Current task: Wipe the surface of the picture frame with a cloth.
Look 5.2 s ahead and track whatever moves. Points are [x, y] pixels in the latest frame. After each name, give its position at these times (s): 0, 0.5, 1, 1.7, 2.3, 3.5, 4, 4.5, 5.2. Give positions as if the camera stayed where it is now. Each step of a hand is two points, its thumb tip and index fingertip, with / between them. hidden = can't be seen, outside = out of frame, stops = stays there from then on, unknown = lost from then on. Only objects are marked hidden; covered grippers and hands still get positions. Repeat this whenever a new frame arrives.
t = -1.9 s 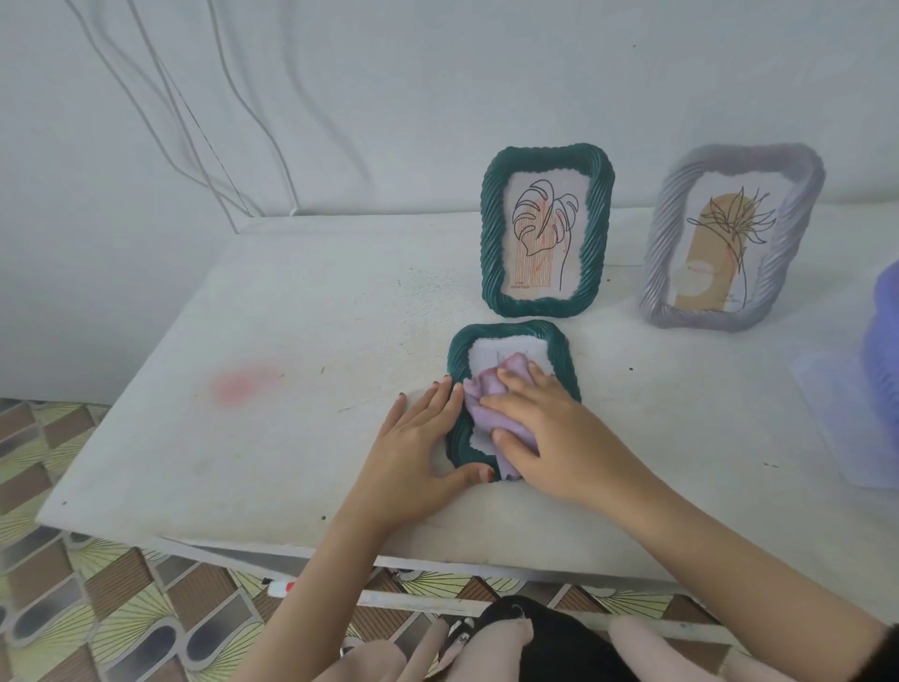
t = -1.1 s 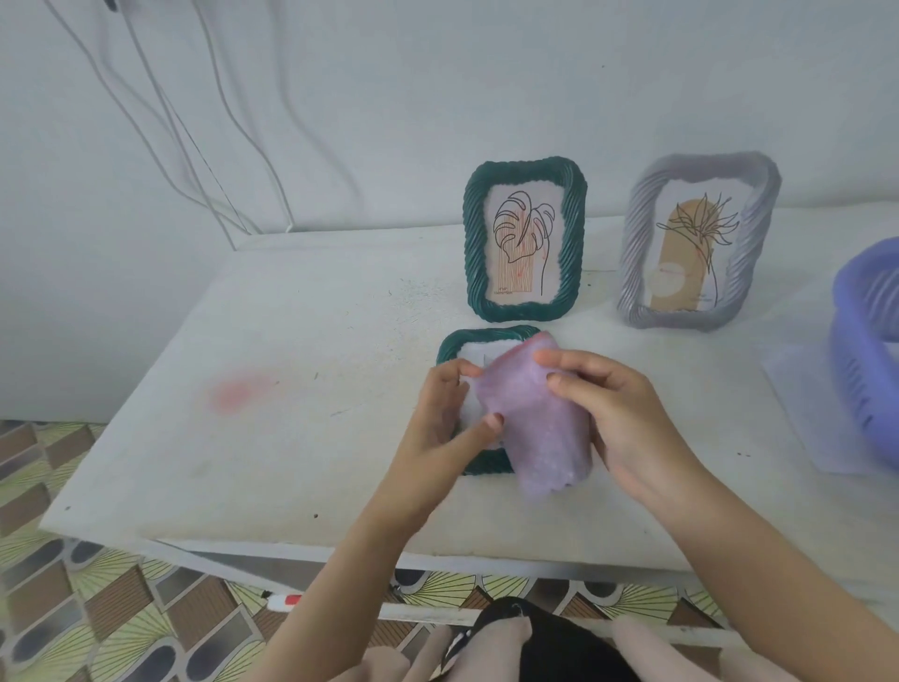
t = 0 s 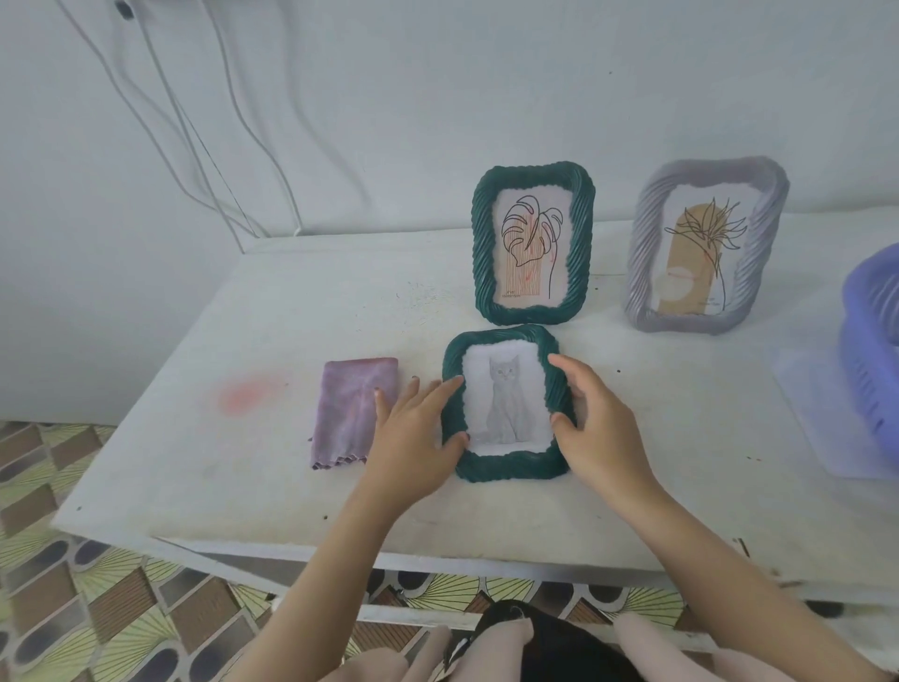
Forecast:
green frame with cat picture: [507, 402] [496, 395] [414, 327] [371, 251] [365, 238] [371, 250] stops
green twisted-rim picture frame: [532, 243] [532, 243] [532, 243] [532, 243] [532, 243] [532, 243] [536, 259] [565, 281] [518, 348]
leaf print paper: [531, 246] [531, 246] [531, 246] [531, 246] [531, 246] [531, 246] [536, 261] [559, 284] hidden
left hand: [462, 422]/[458, 366] [440, 428]/[448, 381] [355, 367]/[367, 305] [313, 280]/[315, 198] [314, 269]/[313, 185] [434, 290]/[450, 226] [481, 313]/[473, 237] [516, 264]/[473, 206] [459, 313]/[447, 262]
right hand: [556, 413]/[547, 352] [550, 416]/[538, 338] [478, 361]/[472, 270] [413, 214]/[399, 159] [391, 190]/[386, 160] [573, 281]/[588, 247] [582, 294]/[604, 240] [601, 294]/[634, 231] [591, 338]/[589, 297]

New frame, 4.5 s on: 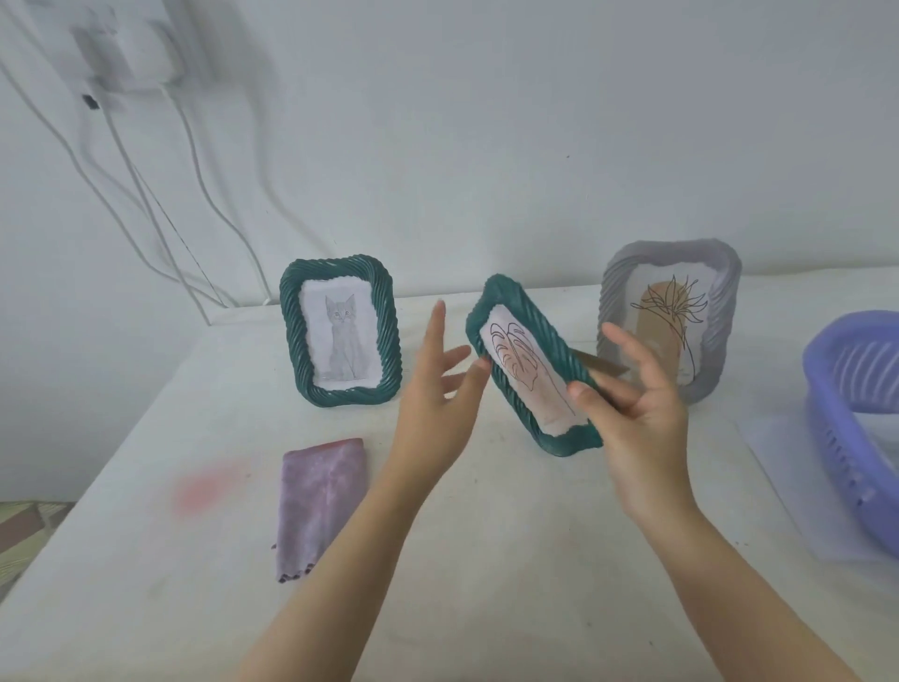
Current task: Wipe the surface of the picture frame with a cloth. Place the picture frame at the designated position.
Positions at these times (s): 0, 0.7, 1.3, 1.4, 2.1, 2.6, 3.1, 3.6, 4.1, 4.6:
green twisted-rim picture frame: [537, 368] [494, 431] [509, 475] stops
brown cardboard backing board: hidden [495, 431] [507, 472] stops
left hand: [486, 354]/[441, 296] [431, 397]/[417, 344] [495, 459]/[442, 394] [498, 473]/[436, 398] [502, 521]/[456, 406] [501, 524]/[463, 401] [505, 520]/[466, 392] [506, 525]/[468, 399] [506, 521]/[467, 404] [490, 578]/[475, 514]
right hand: [573, 383]/[600, 322] [566, 424]/[561, 382] [564, 463]/[565, 416] [563, 465]/[565, 419] [512, 511]/[540, 399] [512, 513]/[529, 401] [512, 518]/[527, 397] [512, 517]/[526, 398] [516, 515]/[526, 399] [561, 576]/[552, 527]

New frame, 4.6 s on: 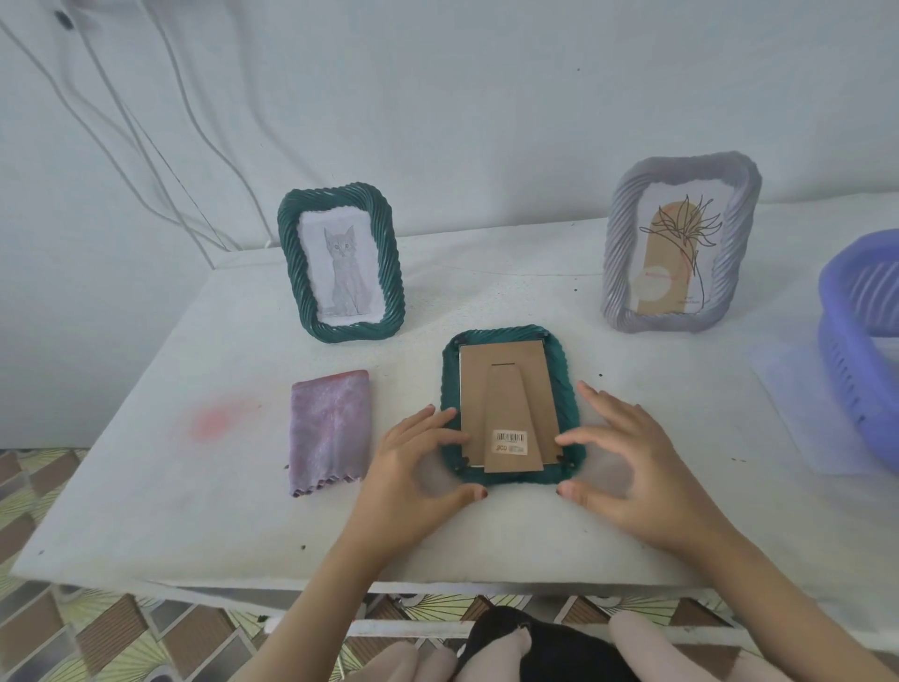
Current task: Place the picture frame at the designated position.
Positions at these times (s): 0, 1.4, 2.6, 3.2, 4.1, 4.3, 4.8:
brown cardboard backing board: [508, 404] [508, 404] [504, 402] [501, 394] [492, 370] [480, 326] [481, 269]
left hand: [490, 490]/[476, 434] [467, 431]/[463, 408] [500, 452]/[449, 367] [499, 453]/[446, 360] [471, 421]/[480, 380] [459, 377]/[466, 333] [467, 296]/[467, 268]
right hand: [559, 487]/[552, 445] [555, 428]/[549, 398] [534, 382]/[533, 363] [544, 382]/[535, 353] [554, 380]/[541, 355] [564, 408]/[548, 389] [572, 415]/[555, 398]

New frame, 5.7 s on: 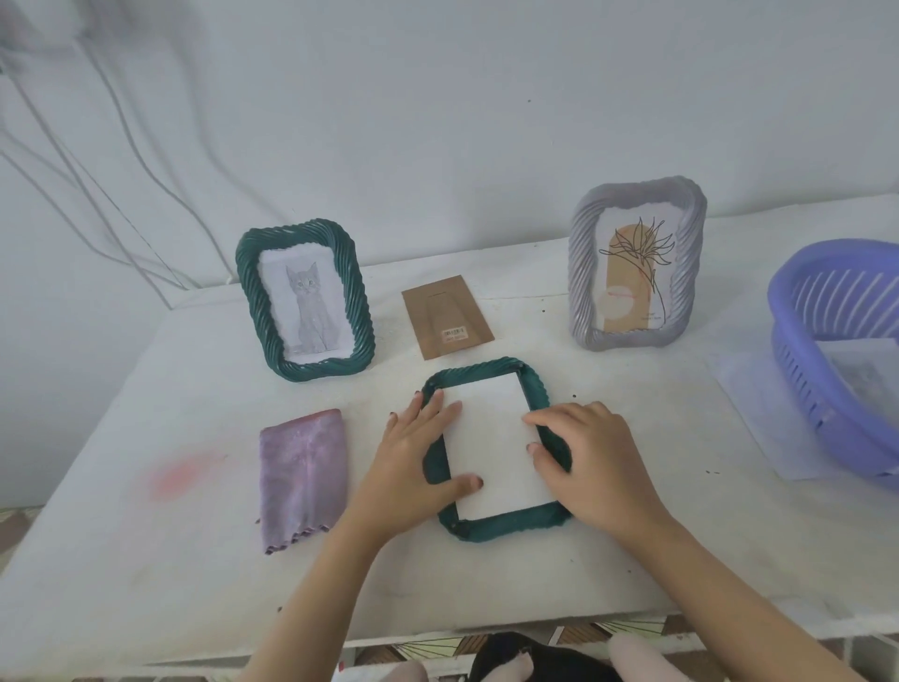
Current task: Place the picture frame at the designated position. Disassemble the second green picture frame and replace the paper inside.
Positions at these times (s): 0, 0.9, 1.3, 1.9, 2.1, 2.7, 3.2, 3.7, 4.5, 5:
leaf print paper: [492, 444] [516, 414] [586, 410] [679, 418] [714, 421] [775, 406] [758, 412] [773, 426] stops
cat sketch paper: [863, 374] [863, 374] [863, 374] [863, 374] [863, 374] [863, 374] [863, 374] [895, 407] outside [736, 357]
purple plastic basket: [846, 359] [846, 359] [846, 359] outside outside outside [866, 363] [833, 358] stops
left hand: [481, 473]/[459, 392] [475, 438]/[470, 391] [538, 413]/[548, 394] [643, 429]/[659, 385] [683, 432]/[690, 388] [768, 422]/[746, 377] [794, 435]/[758, 383] outside outside [709, 375]/[747, 351]
right hand: [534, 441]/[524, 420] [557, 416]/[547, 407] [627, 413]/[624, 397] outside/[859, 428] outside/[891, 419] outside outside outside outside [835, 448]/[800, 436]

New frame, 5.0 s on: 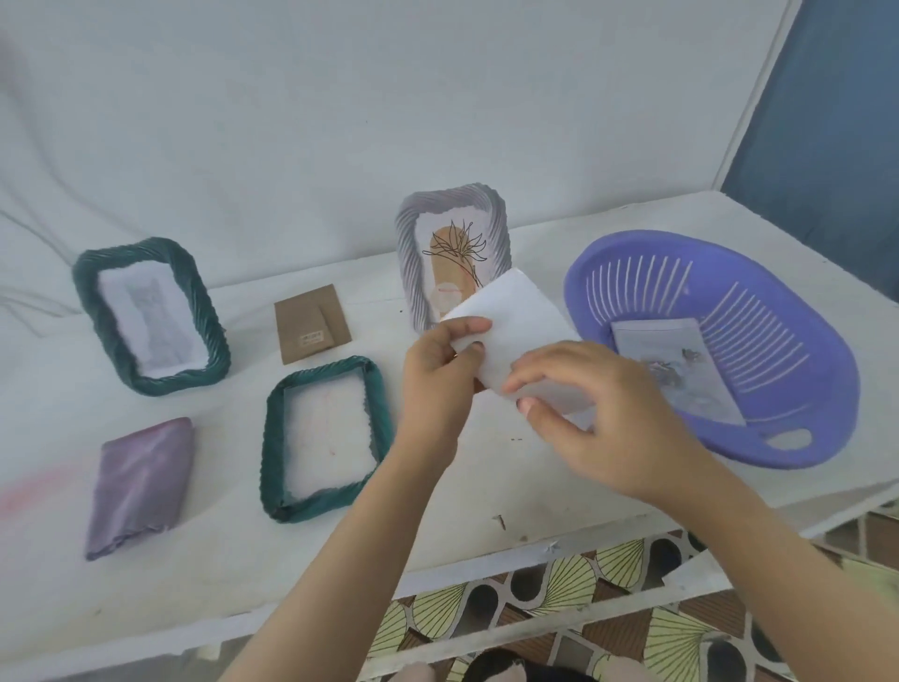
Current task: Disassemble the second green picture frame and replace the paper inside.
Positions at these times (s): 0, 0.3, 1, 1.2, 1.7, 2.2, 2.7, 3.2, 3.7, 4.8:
cat sketch paper: [517, 335] [410, 426] [332, 433] stops
left hand: [472, 350]/[490, 326] [364, 403]/[371, 373] [287, 424]/[290, 395] [288, 428]/[285, 400] [289, 437]/[288, 408] [290, 437]/[292, 414] [294, 462]/[292, 408] [293, 454]/[291, 407] [293, 372]/[273, 337] [254, 338]/[258, 323]
right hand: [527, 398]/[505, 391] [447, 416]/[428, 400] [359, 416]/[352, 407] [353, 417]/[350, 397] [350, 415]/[347, 397] [355, 419]/[352, 392] [358, 424]/[351, 395] [357, 421]/[349, 400] [336, 341]/[339, 315] [326, 333]/[311, 299]

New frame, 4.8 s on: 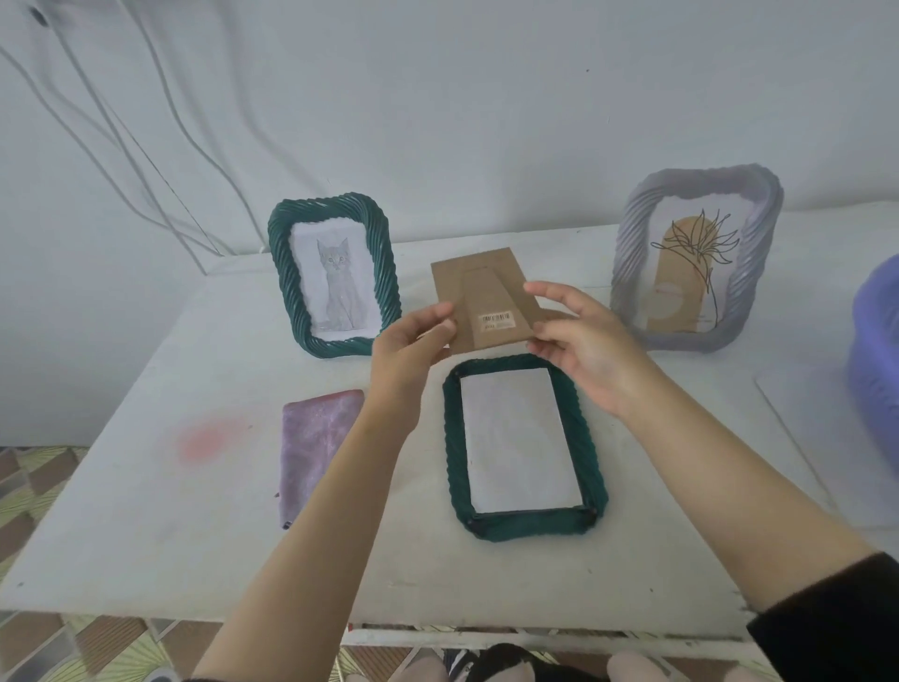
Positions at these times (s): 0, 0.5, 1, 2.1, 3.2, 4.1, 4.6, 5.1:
brown cardboard backing board: [486, 300] [527, 406] [523, 435] [520, 441] stops
left hand: [451, 323]/[454, 306] [486, 419]/[486, 419] [507, 457]/[483, 408] [504, 477]/[469, 400] [468, 480]/[466, 402] [508, 502]/[474, 409] [471, 467]/[470, 406] [473, 467]/[465, 409]
right hand: [533, 329]/[523, 288] [552, 396]/[562, 348] [552, 430]/[553, 372] [543, 434]/[547, 383] [546, 484]/[541, 399] [540, 500]/[544, 393] [562, 450]/[553, 388] [570, 473]/[559, 386]

